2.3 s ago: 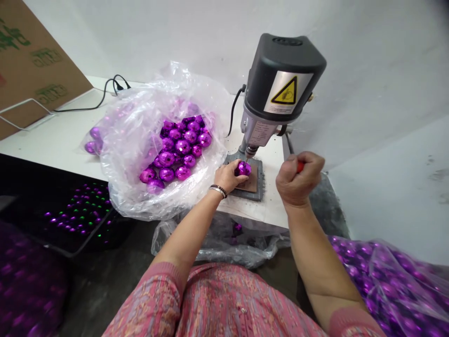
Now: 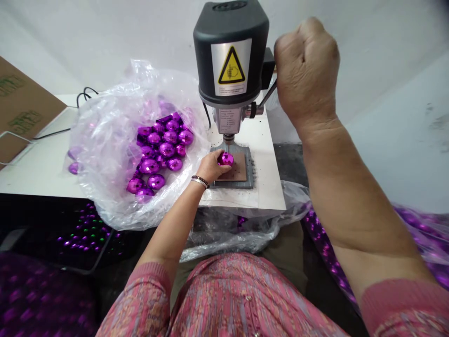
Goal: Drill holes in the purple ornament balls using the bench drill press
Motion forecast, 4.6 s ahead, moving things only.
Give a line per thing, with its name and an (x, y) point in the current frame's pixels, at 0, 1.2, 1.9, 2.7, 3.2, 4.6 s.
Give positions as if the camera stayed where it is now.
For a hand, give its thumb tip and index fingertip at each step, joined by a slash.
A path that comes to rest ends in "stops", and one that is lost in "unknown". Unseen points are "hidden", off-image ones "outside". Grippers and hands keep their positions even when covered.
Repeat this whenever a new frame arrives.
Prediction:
drill press lever with red grip: (286, 67) (293, 77) (285, 118) (278, 140) (274, 145) (293, 84)
left hand: (228, 167)/(227, 154) (233, 169)/(231, 152) (233, 170)/(231, 154) (234, 170)/(231, 154) (233, 170)/(230, 154) (178, 167)/(171, 165)
right hand: (288, 34)/(299, 52) (289, 41)/(296, 63) (272, 110)/(278, 119) (265, 133)/(269, 136) (265, 141)/(269, 143) (291, 53)/(294, 74)

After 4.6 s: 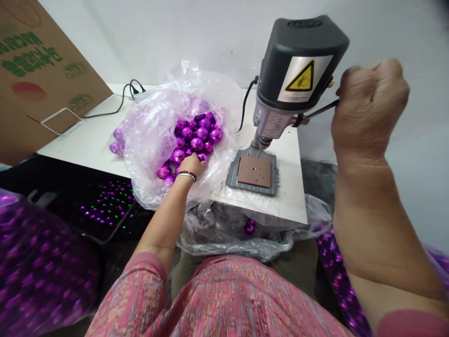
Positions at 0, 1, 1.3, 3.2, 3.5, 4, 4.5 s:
drill press lever with red grip: (353, 96) (350, 75) (350, 74) (329, 140) (325, 144) (321, 150) (316, 156)
left hand: (204, 161)/(197, 158) (251, 171)/(248, 155) (251, 172)/(253, 154) (260, 172)/(256, 156) stops
right hand: (357, 67)/(359, 87) (360, 42)/(365, 66) (361, 41)/(363, 66) (320, 135)/(323, 137) (317, 137)/(315, 141) (312, 144)/(313, 144) (307, 149)/(308, 151)

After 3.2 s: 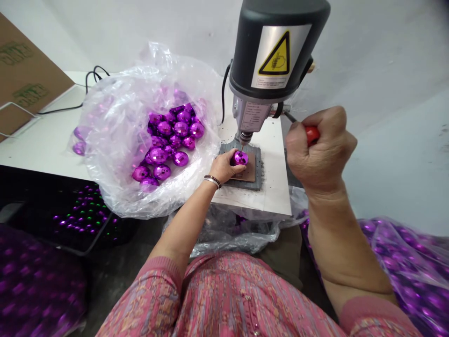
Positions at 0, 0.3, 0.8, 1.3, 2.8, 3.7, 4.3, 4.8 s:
drill press lever with red grip: (308, 134) (305, 138) (300, 144) (296, 150) (335, 80) (326, 60) (327, 62) (321, 114)
purple ornament ball: (180, 159) (180, 159) (180, 159) (180, 159) (193, 151) (233, 157) (239, 158) (240, 160)
left hand: (244, 167)/(239, 151) (244, 168)/(240, 152) (245, 167)/(241, 154) (244, 167)/(240, 153) (197, 155)/(193, 140) (238, 161)/(237, 153) (244, 167)/(240, 149) (244, 167)/(240, 149)
right hand: (299, 128)/(302, 131) (296, 131)/(295, 134) (292, 138)/(292, 138) (287, 143)/(289, 145) (328, 62)/(336, 75) (331, 27)/(347, 42) (332, 28)/(346, 43) (310, 102)/(316, 115)

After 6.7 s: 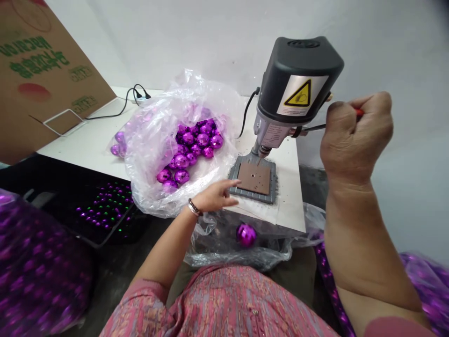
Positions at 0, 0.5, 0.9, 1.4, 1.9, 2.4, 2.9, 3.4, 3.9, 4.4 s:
drill press lever with red grip: (349, 117) (349, 120) (348, 120) (344, 119) (345, 113) (353, 96) (340, 137) (323, 156) (318, 162) (331, 151)
purple ornament ball: (208, 152) (209, 149) (226, 163) (245, 170) (250, 168) (254, 170) stops
left hand: (234, 196)/(239, 179) (213, 155)/(208, 149) (222, 156)/(226, 152) (249, 173)/(245, 165) (253, 175)/(249, 161) (257, 178)/(253, 163) stops
right hand: (340, 99)/(340, 113) (335, 108)/(339, 117) (338, 106)/(344, 117) (333, 104)/(349, 117) (331, 102)/(354, 112) (343, 83)/(360, 95) (327, 125)/(331, 134) (312, 148)/(312, 151) (309, 155)/(310, 155) (324, 138)/(322, 145)

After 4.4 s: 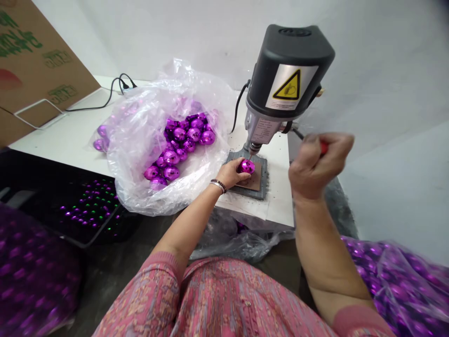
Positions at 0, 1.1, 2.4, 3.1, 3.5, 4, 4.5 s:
drill press lever with red grip: (318, 147) (335, 118) (339, 97) (333, 81) (334, 80) (333, 82) (334, 122)
purple ornament ball: (170, 157) (184, 155) (232, 173) (237, 166) (242, 165) stops
left hand: (249, 176)/(246, 160) (192, 163)/(184, 147) (236, 176)/(232, 160) (242, 172)/(236, 158) (243, 173)/(242, 160) (247, 176)/(248, 159) unknown
right hand: (312, 134)/(310, 141) (329, 100)/(333, 115) (332, 80)/(343, 96) (336, 53)/(350, 74) (335, 53)/(352, 73) (337, 54)/(350, 75) (323, 108)/(336, 119)

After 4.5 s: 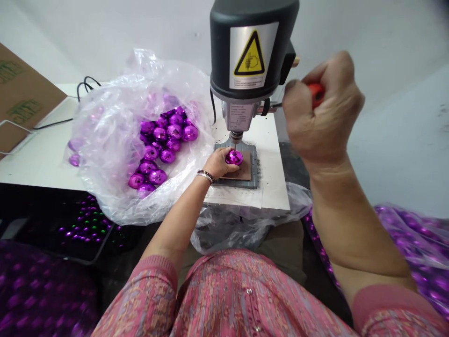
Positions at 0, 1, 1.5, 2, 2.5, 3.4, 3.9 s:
drill press lever with red grip: (311, 95) (289, 141) (290, 140) (318, 80) (316, 85) (308, 52) (307, 58)
purple ornament ball: (234, 158) (235, 158) (235, 158) (229, 209) hidden hidden hidden
purple ornament ball: (157, 177) (157, 177) (157, 177) (157, 177) (181, 170) (226, 156) (232, 158)
right hand: (298, 80)/(313, 91) (278, 133)/(281, 134) (281, 129)/(285, 135) (308, 66)/(316, 78) (306, 70)/(315, 83) (304, 29)/(320, 44) (306, 26)/(322, 44)

